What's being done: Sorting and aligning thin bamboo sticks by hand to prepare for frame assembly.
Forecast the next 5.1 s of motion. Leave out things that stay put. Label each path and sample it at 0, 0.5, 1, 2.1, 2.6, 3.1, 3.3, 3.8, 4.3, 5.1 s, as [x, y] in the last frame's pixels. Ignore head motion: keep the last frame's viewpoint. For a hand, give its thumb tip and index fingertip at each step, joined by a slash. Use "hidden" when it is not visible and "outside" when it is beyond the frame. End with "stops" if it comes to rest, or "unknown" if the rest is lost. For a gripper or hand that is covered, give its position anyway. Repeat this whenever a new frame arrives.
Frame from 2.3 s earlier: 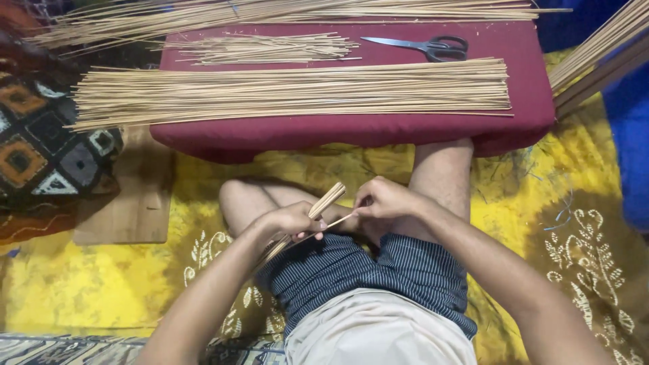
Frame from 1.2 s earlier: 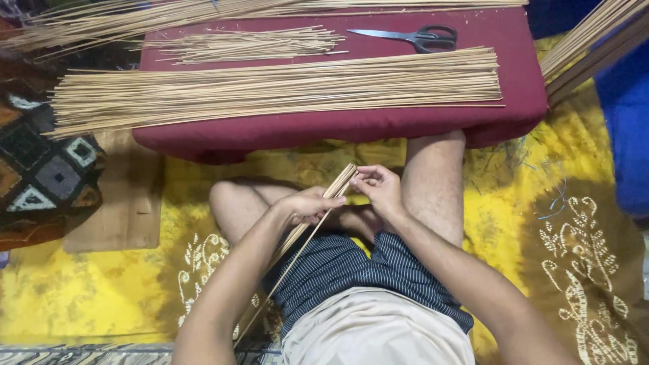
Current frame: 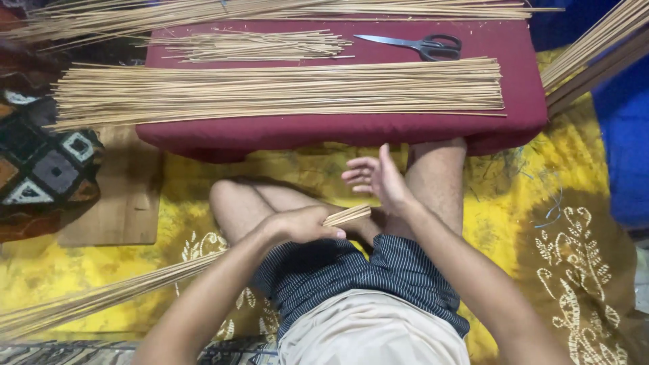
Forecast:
bundle of thin bamboo sticks: [177, 272] [189, 269] [169, 287] [276, 271] [184, 273] [188, 256] [190, 252] [182, 276] [192, 261] [187, 251]
left hand: [349, 238]/[342, 233] [371, 238]/[362, 231] [355, 210]/[329, 213] [346, 233]/[332, 236] [352, 240]/[343, 229] [346, 233]/[337, 220] [346, 216]/[339, 209] [352, 214]/[343, 221] [356, 217]/[338, 206] [354, 215]/[336, 207]
right hand: [389, 144]/[348, 164] [387, 146]/[344, 166] [370, 197]/[363, 188] [362, 193]/[358, 183] [394, 136]/[355, 155] [365, 158]/[349, 167] [357, 233]/[370, 215] [366, 189]/[367, 183] [359, 204]/[369, 201] [356, 202]/[367, 201]

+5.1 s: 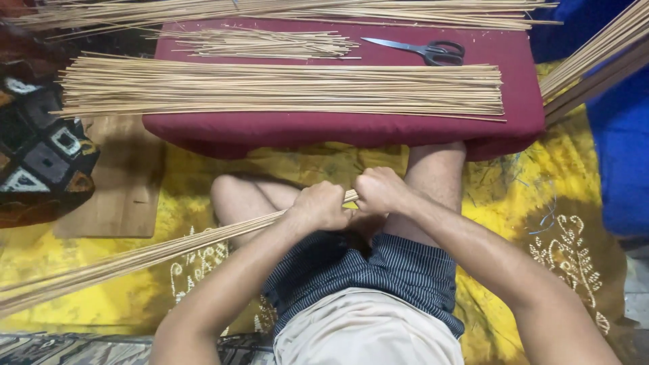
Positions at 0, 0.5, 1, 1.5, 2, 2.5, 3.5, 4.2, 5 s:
bundle of thin bamboo sticks: [188, 243] [192, 246] [186, 254] [190, 250] [191, 254] [195, 272] [197, 274] [162, 302] [271, 256]
single thin bamboo stick: hidden hidden hidden hidden hidden hidden [290, 113] [271, 160] [280, 254]
left hand: [355, 213]/[337, 206] [338, 209]/[330, 206] [355, 200]/[336, 203] [340, 204]/[327, 197] [345, 219]/[334, 214] [307, 202]/[297, 202] [310, 204]/[298, 204] [315, 220]/[302, 219] [327, 211]/[322, 223]
right hand: [357, 201]/[368, 201] [355, 207]/[363, 192] [356, 190]/[362, 186] [407, 124]/[379, 142] [365, 149]/[338, 181] [393, 118]/[393, 112] [385, 109]/[388, 106] [366, 162]/[364, 162] [324, 224]/[327, 219]

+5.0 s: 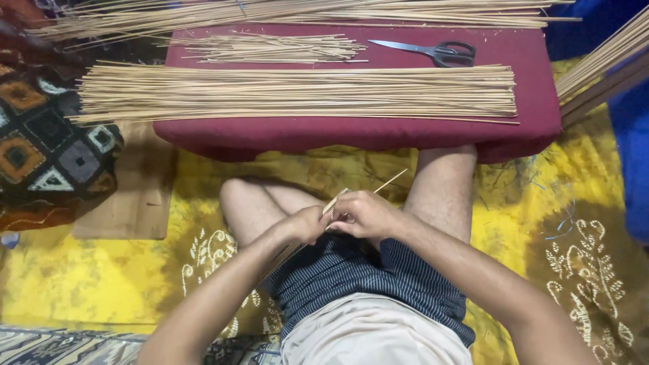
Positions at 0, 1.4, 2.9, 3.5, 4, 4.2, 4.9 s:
bundle of thin bamboo sticks: [279, 260] [294, 240] [205, 246] [198, 233] [199, 250] [195, 231] [199, 242]
left hand: [335, 215]/[329, 227] [348, 193]/[347, 204] [364, 227]/[350, 217] [354, 213]/[350, 204] [353, 217]/[339, 216] [364, 225]/[351, 217] [353, 213]/[347, 213]
right hand: [331, 228]/[334, 223] [363, 187]/[373, 166] [394, 151]/[350, 175] [370, 216]/[380, 217] [370, 209]/[374, 195] [373, 219]/[382, 212] [375, 202]/[380, 192]

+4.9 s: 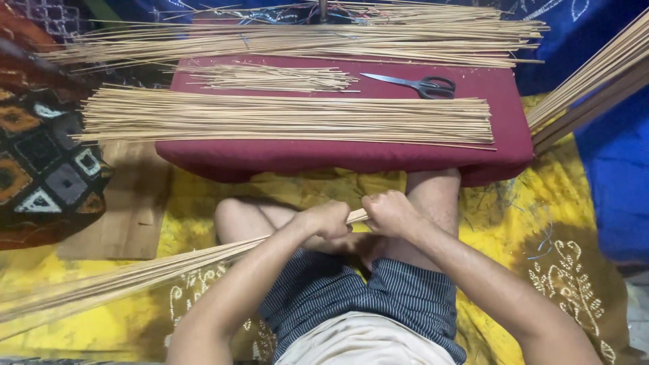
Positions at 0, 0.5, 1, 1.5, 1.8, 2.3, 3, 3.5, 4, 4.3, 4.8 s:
bundle of thin bamboo sticks: [193, 260] [192, 263] [194, 255] [194, 270] [194, 265] [198, 271] [195, 275] [199, 252] [203, 233] [198, 236] [197, 233]
left hand: [346, 231]/[340, 232] [356, 235]/[344, 230] [339, 240]/[337, 237] [348, 241]/[339, 237] [340, 238]/[337, 239] [345, 241]/[338, 248] [348, 227]/[339, 230] [331, 217]/[337, 212] [331, 219]/[338, 202] [315, 188]/[321, 179] [315, 181]/[321, 176]
right hand: [366, 221]/[371, 211] [367, 223]/[376, 223] [362, 235]/[372, 228] [364, 221]/[372, 218] [363, 232]/[373, 225] [363, 215]/[367, 213] [364, 215]/[368, 212] [399, 147]/[369, 165] [371, 157]/[359, 175] [396, 132]/[398, 126] [396, 133]/[398, 129]

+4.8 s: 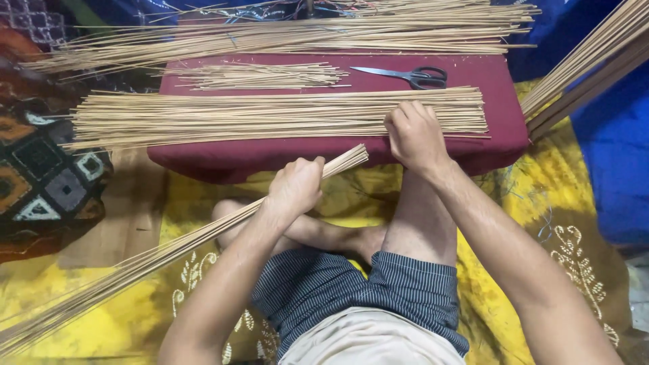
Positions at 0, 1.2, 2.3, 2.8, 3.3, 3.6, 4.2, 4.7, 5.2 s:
bundle of thin bamboo sticks: [195, 238] [180, 264] [211, 260] [226, 267] [231, 266] [231, 267] [212, 252] [205, 249] [196, 275]
single thin bamboo stick: [284, 137] [265, 223] hidden hidden hidden hidden hidden hidden hidden
left hand: [311, 180]/[317, 175] [312, 200]/[306, 209] [352, 203]/[333, 197] [357, 210]/[342, 207] [359, 212]/[343, 210] [357, 213]/[342, 211] [362, 238]/[348, 230] [343, 231]/[334, 226] [340, 231]/[324, 237]
right hand: [390, 127]/[392, 123] [395, 163]/[396, 148] [363, 178]/[376, 168] [371, 190]/[383, 182] [377, 192]/[382, 182] [381, 190]/[383, 184] [396, 159]/[352, 184] [363, 229]/[373, 222] [363, 212]/[363, 204]

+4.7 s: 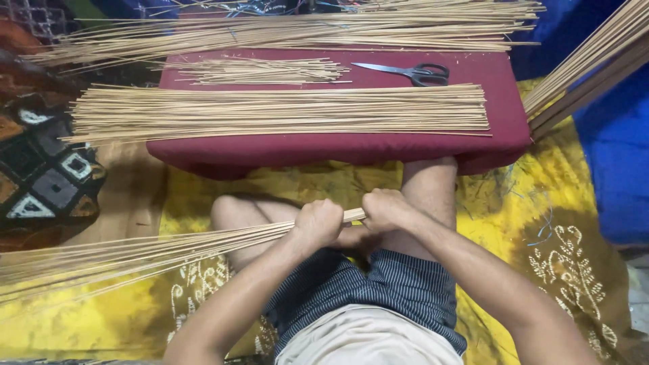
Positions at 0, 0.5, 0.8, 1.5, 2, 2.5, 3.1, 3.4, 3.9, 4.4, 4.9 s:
bundle of thin bamboo sticks: [203, 242] [194, 267] [191, 236] [183, 243] [183, 262] [188, 250] [190, 242] [193, 261] [189, 253] [193, 208] [208, 270]
left hand: [342, 226]/[333, 221] [339, 226]/[323, 231] [326, 214]/[327, 216] [319, 216]/[317, 216] [329, 229]/[319, 234] [336, 223]/[324, 230] [332, 213]/[329, 206] [340, 217]/[336, 224] [341, 207]/[332, 213] [328, 198]/[332, 196] [356, 210]/[356, 211]
right hand: [363, 225]/[372, 218] [362, 208]/[363, 200] [354, 221]/[367, 215] [350, 217]/[360, 210] [348, 216]/[358, 211] [355, 209]/[364, 208] [361, 206]/[370, 203] [362, 199]/[362, 193] [352, 195]/[361, 194] [349, 201]/[359, 201] [366, 199]/[367, 191]

